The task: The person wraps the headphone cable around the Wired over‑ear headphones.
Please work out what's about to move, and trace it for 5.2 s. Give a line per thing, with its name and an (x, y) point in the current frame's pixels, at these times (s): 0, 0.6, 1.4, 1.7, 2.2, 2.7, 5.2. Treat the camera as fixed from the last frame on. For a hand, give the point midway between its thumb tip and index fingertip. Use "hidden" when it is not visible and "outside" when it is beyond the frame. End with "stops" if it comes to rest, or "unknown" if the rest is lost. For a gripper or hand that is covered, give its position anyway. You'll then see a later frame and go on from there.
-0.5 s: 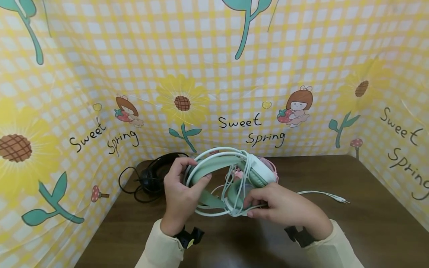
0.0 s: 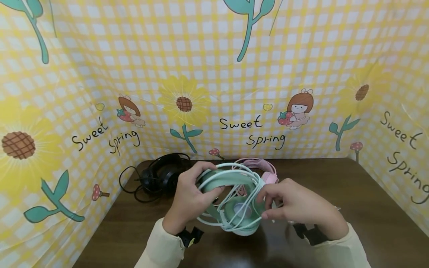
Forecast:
mint green over-ear headphones with cable: (235, 199) (238, 210) (241, 220) (244, 224) (256, 233) (256, 234) (254, 189)
left hand: (213, 177) (223, 190) (225, 198) (228, 203) (227, 201) (228, 197) (185, 165)
right hand: (252, 211) (262, 211) (273, 200) (275, 197) (281, 195) (280, 193) unknown

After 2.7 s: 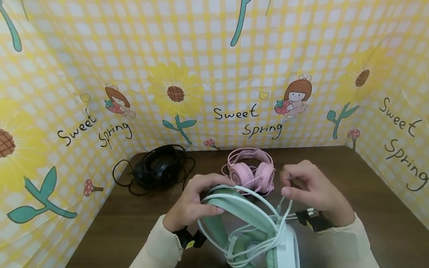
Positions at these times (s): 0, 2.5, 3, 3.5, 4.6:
mint green over-ear headphones with cable: (251, 232) (249, 186) (241, 172) (231, 163) (219, 158)
left hand: (222, 195) (177, 162) (169, 162) (163, 160) (160, 158)

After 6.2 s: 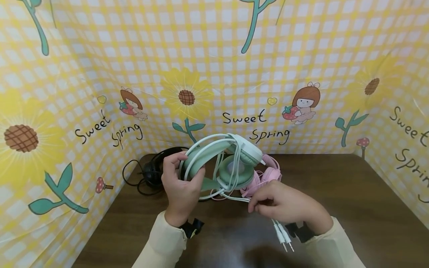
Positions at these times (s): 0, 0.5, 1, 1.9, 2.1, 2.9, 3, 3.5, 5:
mint green over-ear headphones with cable: (224, 166) (228, 171) (232, 181) (241, 199) (241, 200) (242, 200) (242, 200) (244, 206) (264, 199)
left hand: (187, 162) (194, 163) (203, 166) (218, 175) (216, 174) (212, 174) (211, 174) (214, 171) (219, 174)
right hand: (246, 207) (247, 207) (247, 205) (251, 198) (252, 193) (245, 179) (246, 179) (248, 185) (267, 176)

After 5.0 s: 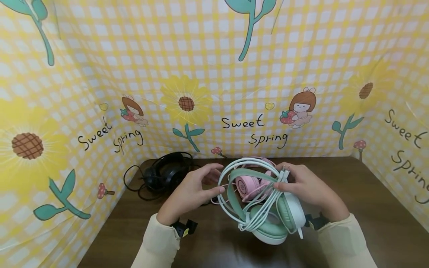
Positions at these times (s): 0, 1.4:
mint green over-ear headphones with cable: (263, 202) (321, 201)
left hand: (218, 177) (220, 187)
right hand: (265, 179) (326, 180)

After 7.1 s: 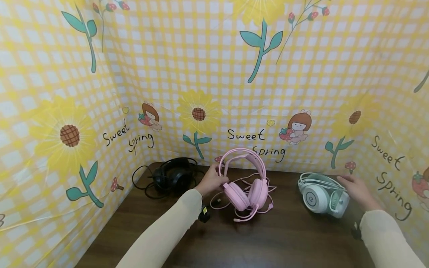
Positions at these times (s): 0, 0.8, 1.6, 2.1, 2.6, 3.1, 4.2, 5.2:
pink over-ear headphones with cable: (244, 184) (248, 179) (251, 171) (250, 172) (247, 172) (251, 169) (252, 184) (243, 179)
left hand: (219, 174) (220, 166) (221, 163) (220, 163) (218, 164) (225, 164) (224, 168) (210, 160)
right hand: (329, 174) (301, 162) (273, 161) (263, 165) (261, 171) (268, 162) (263, 172) (259, 168)

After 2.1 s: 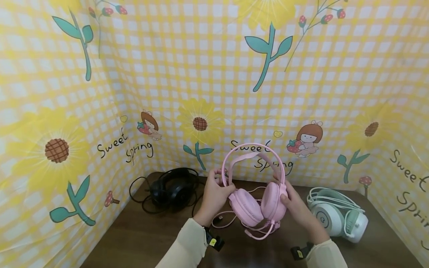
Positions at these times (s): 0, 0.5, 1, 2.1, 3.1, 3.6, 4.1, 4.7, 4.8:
pink over-ear headphones with cable: (255, 189) (252, 189) (256, 186) (258, 205) (247, 199) (247, 199) (232, 176) (231, 170) (231, 170)
left hand: (222, 178) (220, 179) (227, 179) (227, 186) (211, 177) (207, 172) (180, 164) (176, 163) (176, 163)
right hand: (269, 182) (268, 189) (275, 179) (271, 191) (266, 187) (265, 183) (271, 188) (262, 192) (259, 194)

